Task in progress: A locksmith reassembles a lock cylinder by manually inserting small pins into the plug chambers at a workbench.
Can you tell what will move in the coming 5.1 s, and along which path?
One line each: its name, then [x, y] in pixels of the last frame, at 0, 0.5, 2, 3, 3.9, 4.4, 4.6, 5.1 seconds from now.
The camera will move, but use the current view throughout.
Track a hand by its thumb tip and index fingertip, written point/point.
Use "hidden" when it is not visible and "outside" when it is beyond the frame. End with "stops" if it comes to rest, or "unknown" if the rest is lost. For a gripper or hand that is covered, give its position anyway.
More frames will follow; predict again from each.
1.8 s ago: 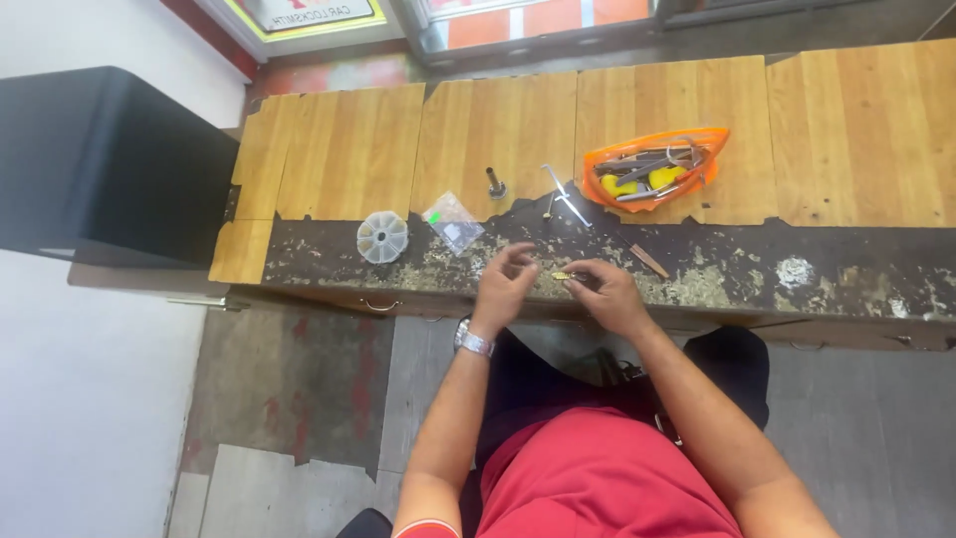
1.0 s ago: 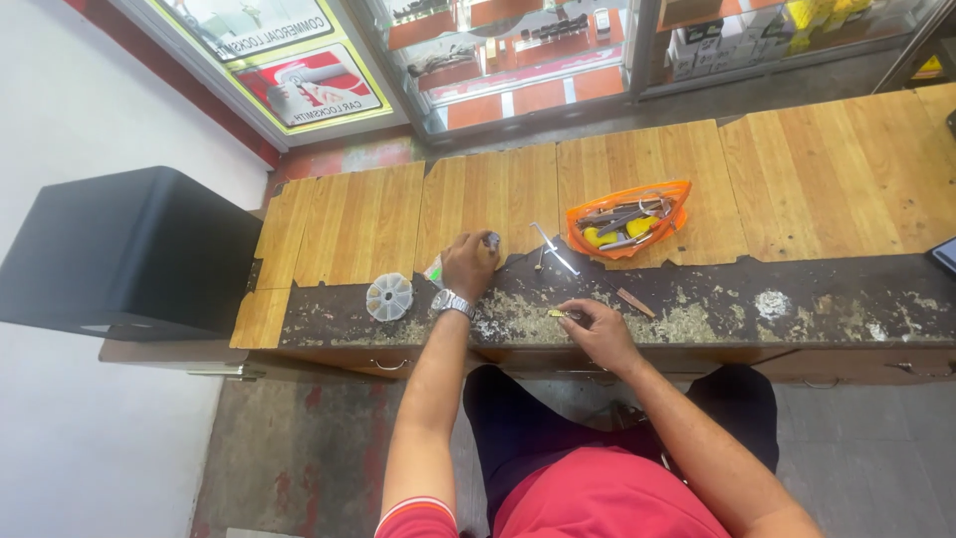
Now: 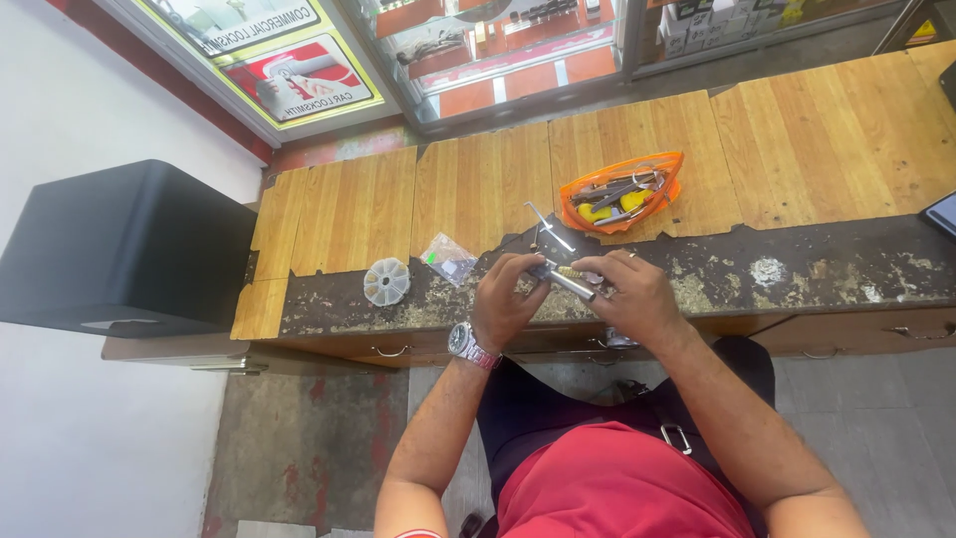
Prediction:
brass lock plug with key: [572, 273] [576, 280] [585, 285] [596, 294] stops
silver lock cylinder housing with follower rod: [560, 279] [539, 288] [508, 261] [498, 218] [504, 204] [485, 209] [488, 218] [490, 217]
left hand: [546, 274]/[546, 259] [540, 278]/[530, 267] [520, 265]/[509, 247] [479, 254]/[479, 231] [499, 220]/[499, 207] [502, 214]/[492, 218] [504, 228]/[492, 232] [514, 291]/[510, 288]
right hand: [575, 276]/[575, 265] [580, 287]/[579, 273] [585, 293]/[584, 280] [596, 298]/[596, 285] stops

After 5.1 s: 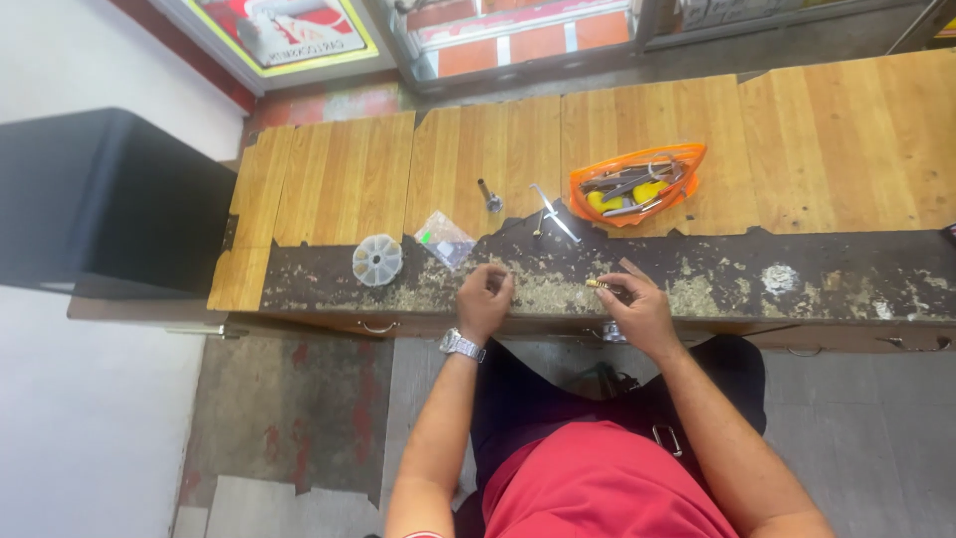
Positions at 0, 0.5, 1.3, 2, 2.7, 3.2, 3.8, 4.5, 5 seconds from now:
brass lock plug with key: [597, 282] [595, 283] [598, 282] [587, 302] [569, 344] [609, 302] stops
left hand: [510, 277]/[506, 274] [500, 273]/[490, 296] [497, 274]/[487, 295] [498, 274]/[491, 297] [554, 333]/[566, 325] [510, 293]/[508, 281] [506, 242]/[507, 241] [522, 228]/[520, 227] [529, 212]/[527, 212]
right hand: [601, 286]/[603, 275] [599, 289]/[601, 279] [598, 290]/[600, 277] [586, 307]/[584, 294] [565, 353]/[562, 338] [603, 310]/[603, 296] [604, 299]/[607, 288] stops

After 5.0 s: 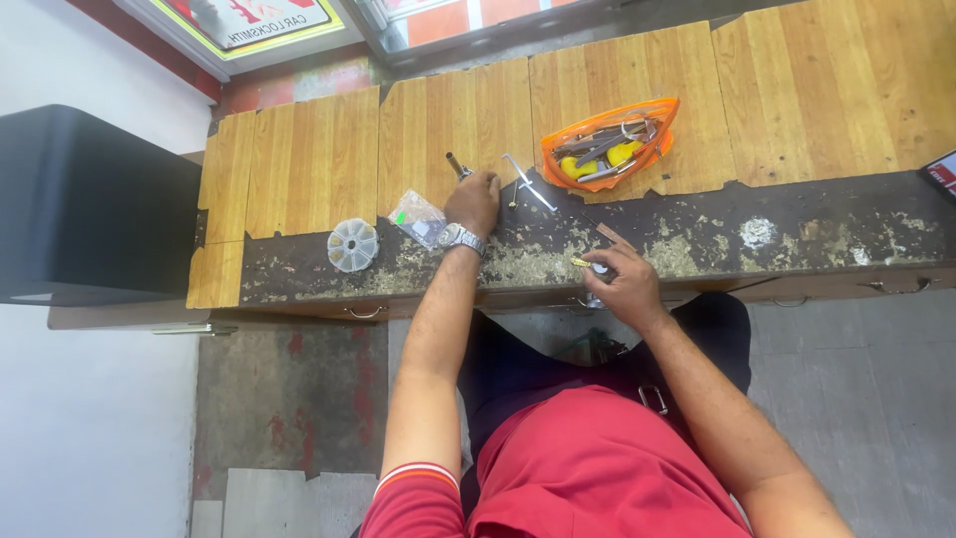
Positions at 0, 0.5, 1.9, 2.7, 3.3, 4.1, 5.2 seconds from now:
left hand: [500, 181]/[499, 181] [477, 225]/[484, 216] [501, 182]/[498, 182] [569, 221]/[567, 217] [540, 207]/[537, 204] [485, 238]/[483, 235] [483, 255]/[487, 240]

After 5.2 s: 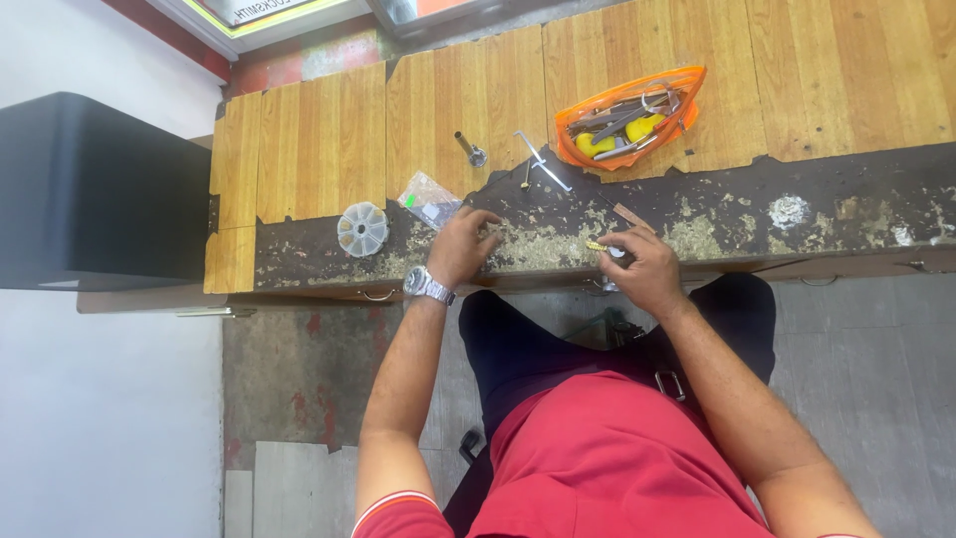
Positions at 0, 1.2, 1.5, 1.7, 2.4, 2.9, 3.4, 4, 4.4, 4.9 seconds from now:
brass lock plug with key: [600, 247] [601, 247] [601, 248] [598, 249] [610, 255] [612, 256] [604, 255] [617, 260] [612, 258] [597, 249]
left hand: [496, 240]/[500, 224] [534, 204]/[495, 219] [511, 217]/[488, 223] [512, 206]/[491, 215] [645, 209]/[637, 208] [645, 207]/[641, 210] [641, 197]/[643, 194] [653, 201]/[650, 207] [657, 220]/[644, 213] [522, 157]/[517, 161]

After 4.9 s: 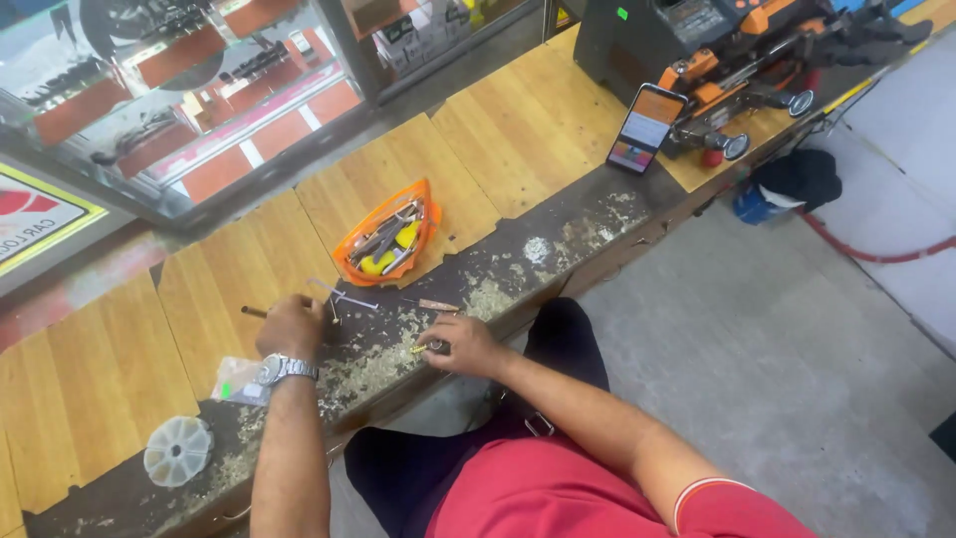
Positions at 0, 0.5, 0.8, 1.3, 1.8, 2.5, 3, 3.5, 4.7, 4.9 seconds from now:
brass lock plug with key: [424, 347] [425, 346] [426, 348] [420, 346] [396, 331] stops
left hand: [319, 304]/[318, 308] [314, 304]/[311, 306] [300, 363]/[295, 355] [314, 384]/[313, 377] stops
right hand: [424, 354]/[420, 344] [426, 351]/[421, 343] [418, 354]/[413, 344] [417, 353]/[412, 344] [398, 337]/[397, 323] [617, 146]/[667, 144] [620, 129]/[656, 139] [651, 148]/[667, 146] [639, 166]/[647, 161] [638, 165]/[646, 162]

